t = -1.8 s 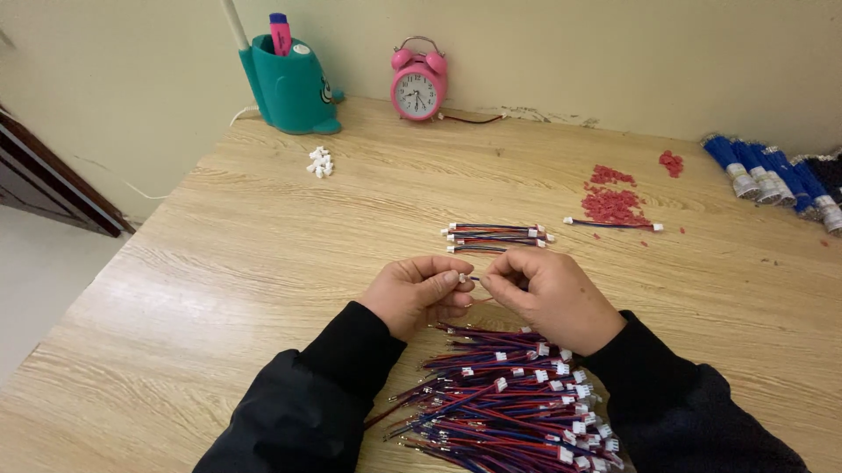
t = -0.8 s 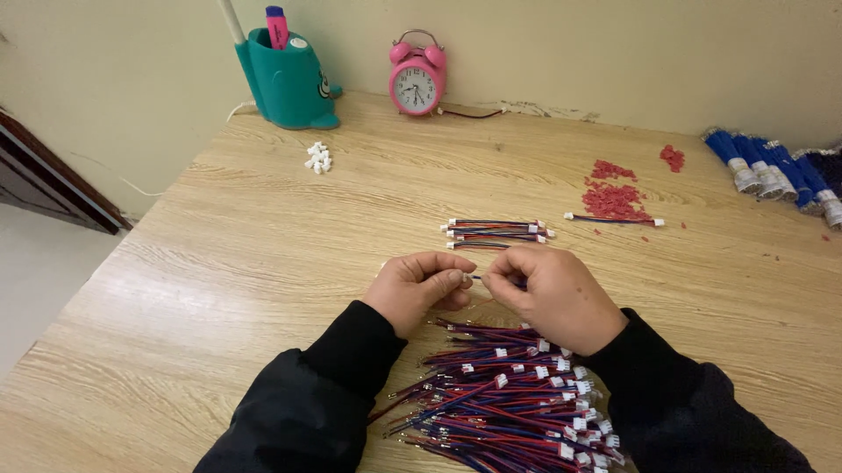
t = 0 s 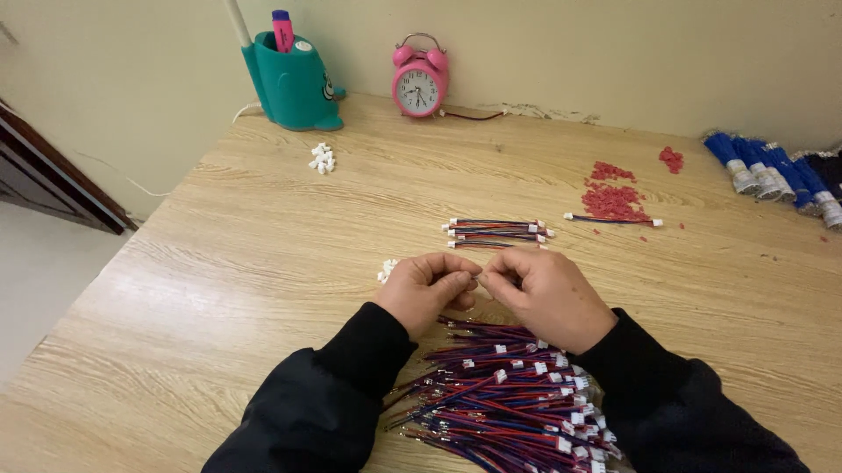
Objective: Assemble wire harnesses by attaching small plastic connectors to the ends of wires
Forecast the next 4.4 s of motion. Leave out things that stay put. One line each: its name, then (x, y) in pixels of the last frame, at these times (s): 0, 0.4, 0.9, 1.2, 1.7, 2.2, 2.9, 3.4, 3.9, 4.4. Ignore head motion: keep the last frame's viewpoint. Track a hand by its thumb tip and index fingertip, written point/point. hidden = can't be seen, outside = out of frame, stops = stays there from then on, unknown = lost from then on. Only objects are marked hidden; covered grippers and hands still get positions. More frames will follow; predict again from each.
red and blue wire harness: (480, 279) (485, 272) (485, 269) (486, 269) (485, 271) (485, 273) (482, 275) (489, 274) (504, 244) (499, 247)
small white connector: (474, 277) (475, 267) (470, 263) (471, 268) (472, 272) (474, 272) (472, 274) (481, 273) (468, 259) (456, 245)
left hand: (467, 277)/(474, 268) (468, 268)/(474, 254) (464, 263)/(472, 254) (465, 268)/(471, 260) (465, 269)/(471, 262) (467, 271)/(473, 264) (468, 272)/(474, 266) (475, 274)/(479, 267) (469, 234)/(472, 225) (467, 267)/(472, 260)
right hand: (483, 276)/(487, 283) (496, 273)/(486, 268) (490, 296)/(489, 301) (496, 280)/(501, 280) (494, 278)/(499, 281) (493, 278)/(499, 284) (486, 280)/(494, 281) (492, 281)/(496, 283) (635, 225)/(636, 218) (656, 225)/(659, 212)

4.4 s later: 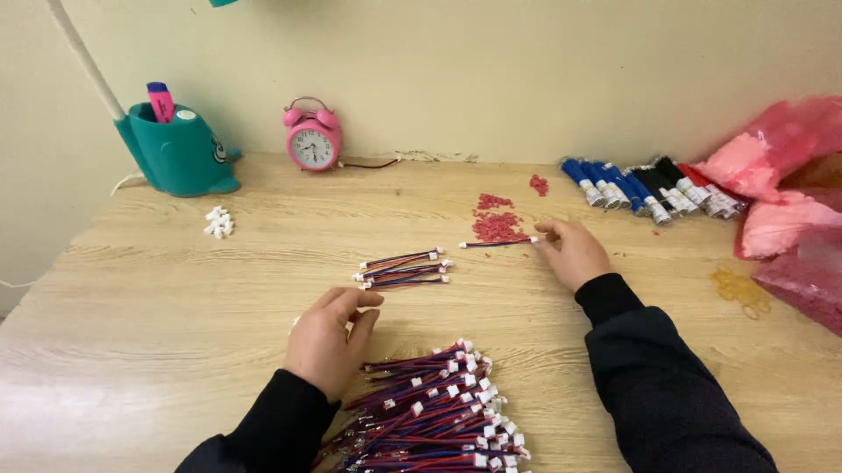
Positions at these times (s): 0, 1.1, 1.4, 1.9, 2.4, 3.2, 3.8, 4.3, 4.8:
wire harness with two white connectors: (500, 243) (426, 252) (402, 259) stops
red and blue wire harness: hidden hidden hidden hidden (419, 357) (416, 319) (403, 322) (399, 320) (398, 314)
left hand: (373, 311)/(378, 304) (345, 299)/(347, 272) (335, 302)/(334, 270) (356, 313)/(360, 292) (386, 326)/(390, 312) (390, 326)/(396, 325) (390, 322)/(393, 324) (390, 321)/(390, 320) (387, 319)/(385, 318)
right hand: (536, 243)/(536, 231) (473, 246)/(471, 258) (441, 250)/(447, 253) (421, 347)/(422, 340) (442, 353)/(449, 352) (439, 306)/(435, 315) (410, 315)/(409, 299) (407, 321)/(406, 329) (406, 309)/(403, 307)

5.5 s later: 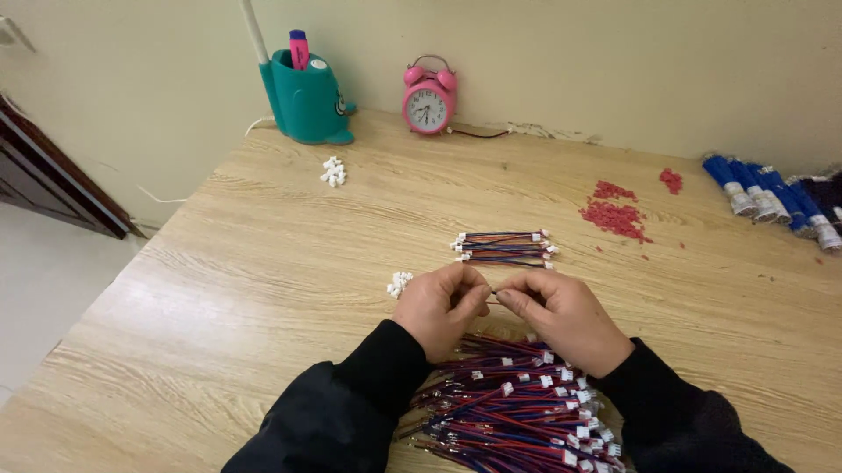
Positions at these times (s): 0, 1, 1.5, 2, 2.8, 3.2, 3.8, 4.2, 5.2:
small white connector: hidden hidden (475, 289) (483, 289) (486, 291) (488, 294) (488, 298) (491, 298) (478, 284)
left hand: (486, 291)/(486, 294) (427, 293)/(425, 284) (477, 303)/(481, 288) (480, 292)/(491, 278) (478, 292)/(484, 286) (482, 297)/(486, 290) (481, 299)/(486, 294) (484, 298)/(489, 292) (474, 283)/(478, 277)

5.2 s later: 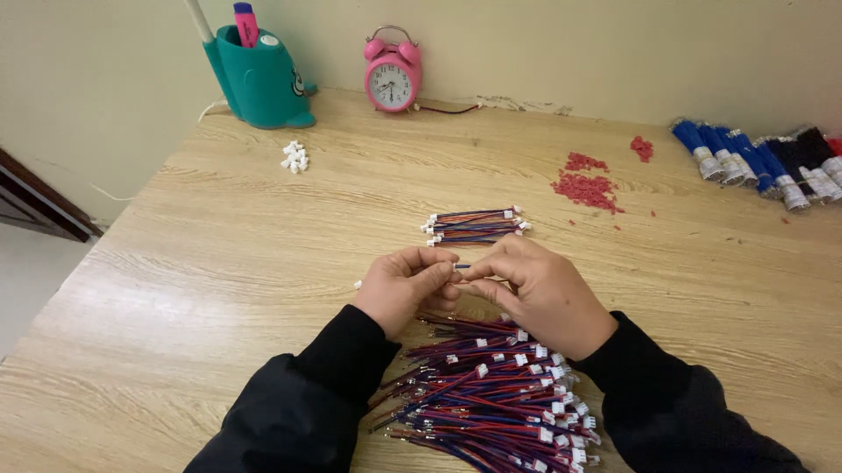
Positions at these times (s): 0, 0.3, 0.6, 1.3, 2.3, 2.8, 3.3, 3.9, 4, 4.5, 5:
red and blue wire harness: (464, 268) (463, 265) (468, 266) (476, 266) (476, 253) stops
small white connector: (454, 267) (452, 263) (456, 267) (456, 271) (448, 257) (441, 255) (434, 252) stops
red and blue wire harness: hidden hidden hidden hidden hidden hidden (468, 294) (476, 294) (477, 298) (480, 257) (474, 261)
left hand: (450, 266)/(453, 260) (447, 264)/(453, 257) (450, 267)/(455, 261) (453, 271)/(457, 266) (445, 259)/(447, 251) (431, 270)/(440, 255) (427, 281)/(438, 274) (426, 260)/(444, 259) (458, 277)/(467, 259) (435, 263)/(440, 258) (457, 268)/(455, 245)
right hand: (469, 283)/(463, 278) (469, 280)/(469, 279) (477, 272)/(481, 275) (479, 267)/(484, 274) (474, 267)/(473, 254) (477, 328)/(485, 317) (488, 293)/(492, 298) (490, 308)/(482, 295) (491, 308)/(481, 292) (524, 230)/(509, 244) (509, 260)/(504, 260)

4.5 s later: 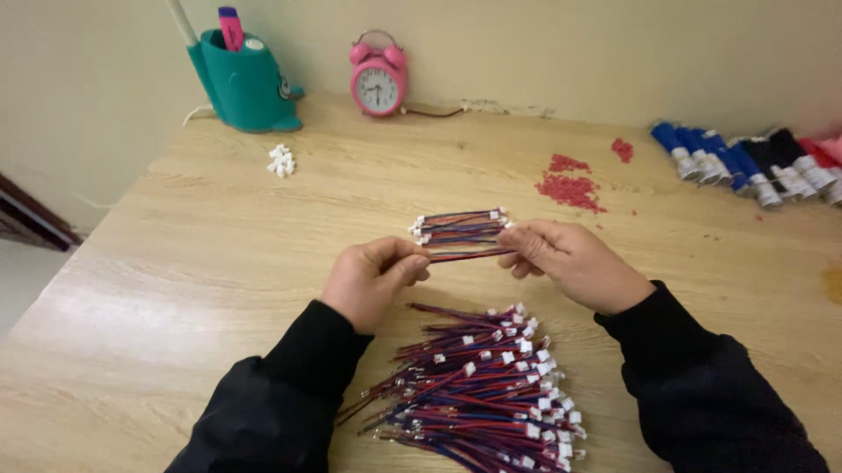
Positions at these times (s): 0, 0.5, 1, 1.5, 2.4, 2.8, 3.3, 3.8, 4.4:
red and blue wire harness: (467, 256) (461, 260) (467, 269) (458, 276) (456, 265) (459, 259) (472, 269) (465, 274) (457, 277)
left hand: (423, 262)/(428, 258) (444, 266)/(442, 244) (440, 277)/(446, 275) (445, 281)/(447, 278) (443, 262)/(445, 263) (443, 259)/(442, 259) (400, 257)/(401, 246) (395, 278)/(391, 272) (439, 268)/(446, 265)
right hand: (509, 228)/(496, 243) (495, 258)/(491, 258) (491, 268)/(484, 268) (463, 277)/(456, 280) (473, 269)/(472, 286) (474, 262)/(465, 250) (478, 265)/(472, 266) (473, 272)/(468, 274) (468, 278)/(467, 283)

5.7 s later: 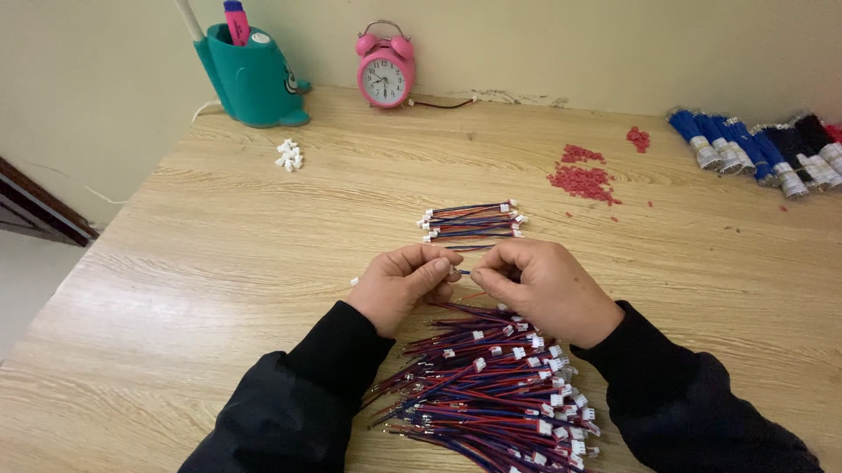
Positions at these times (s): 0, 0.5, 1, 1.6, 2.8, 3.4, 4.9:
red and blue wire harness: (467, 273) (468, 272) (468, 271) (468, 274) (468, 276) (474, 281) (490, 298)
small white connector: (453, 269) (455, 271) (453, 269) (455, 272) (457, 270) (469, 275) hidden
left hand: (447, 262)/(456, 258) (450, 264)/(457, 257) (445, 261)/(456, 257) (449, 264)/(456, 259) (449, 263)/(458, 255) (459, 270)/(468, 259) (480, 283)/(481, 282)
right hand: (477, 277)/(477, 282) (479, 275)/(481, 279) (479, 276)/(482, 279) (479, 279)/(484, 282) (478, 281)/(488, 283) (477, 287)/(473, 288) (495, 297)/(491, 301)

